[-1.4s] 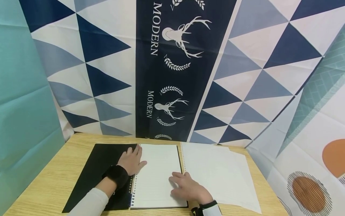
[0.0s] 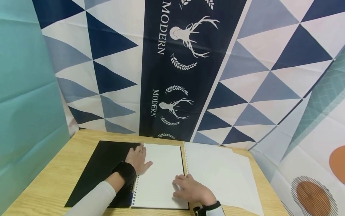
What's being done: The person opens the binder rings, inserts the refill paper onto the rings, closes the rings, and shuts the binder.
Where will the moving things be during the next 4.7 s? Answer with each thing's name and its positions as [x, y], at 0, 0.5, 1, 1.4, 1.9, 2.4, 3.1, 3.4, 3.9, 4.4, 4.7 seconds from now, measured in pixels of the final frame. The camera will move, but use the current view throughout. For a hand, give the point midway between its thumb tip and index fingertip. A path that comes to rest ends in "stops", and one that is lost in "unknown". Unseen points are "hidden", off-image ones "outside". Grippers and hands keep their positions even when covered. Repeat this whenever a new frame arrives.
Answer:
right hand: [178, 189] [178, 191] [133, 215] [130, 215] outside stops

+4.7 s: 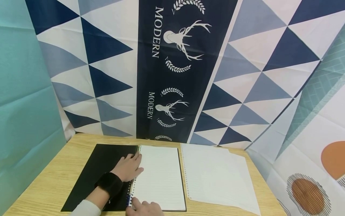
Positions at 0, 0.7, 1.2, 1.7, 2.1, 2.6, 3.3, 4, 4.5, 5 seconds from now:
left hand: [147, 162] [146, 159] [148, 153] [151, 152] [156, 155] unknown
right hand: outside [146, 202] [184, 160] [198, 154] [205, 154] [224, 156] [249, 173] [249, 190] [255, 196] [255, 198]

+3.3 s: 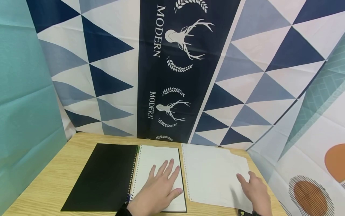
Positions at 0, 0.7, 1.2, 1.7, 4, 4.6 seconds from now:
left hand: [187, 179] [193, 193] [187, 201] [185, 204] [208, 193] [199, 189]
right hand: [251, 175] [250, 191] [256, 198] [256, 200] [257, 183] [249, 174]

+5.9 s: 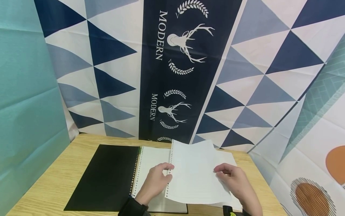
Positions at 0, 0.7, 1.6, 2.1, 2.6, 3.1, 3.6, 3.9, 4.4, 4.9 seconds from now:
white hole-punched refill sheet: [194, 172] [180, 172] [165, 172] [161, 173] stops
left hand: [178, 171] [163, 164] [149, 167] [145, 168] [144, 168] [144, 167] [143, 168] [143, 169] [144, 170] [144, 171]
right hand: [221, 172] [208, 172] [193, 173] [186, 173] [185, 173] stops

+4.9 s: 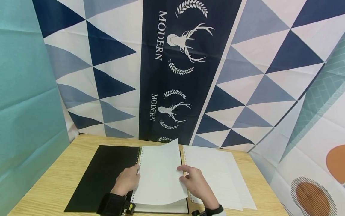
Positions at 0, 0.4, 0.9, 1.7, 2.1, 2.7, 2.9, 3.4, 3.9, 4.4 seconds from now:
left hand: [145, 172] [143, 173] [143, 181] [144, 184] [144, 184] [142, 184] [143, 184] [143, 184] [141, 186] [142, 190]
right hand: [184, 173] [184, 175] [184, 178] [184, 179] [184, 180] [185, 180] [185, 181] [185, 183] stops

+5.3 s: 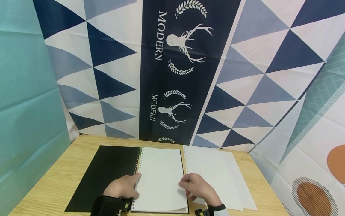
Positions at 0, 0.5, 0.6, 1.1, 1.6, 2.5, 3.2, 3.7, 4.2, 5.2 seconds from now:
left hand: [145, 187] [156, 164] [156, 161] [152, 160] [152, 161] [153, 158] [152, 158] [151, 159] [145, 176] [143, 188]

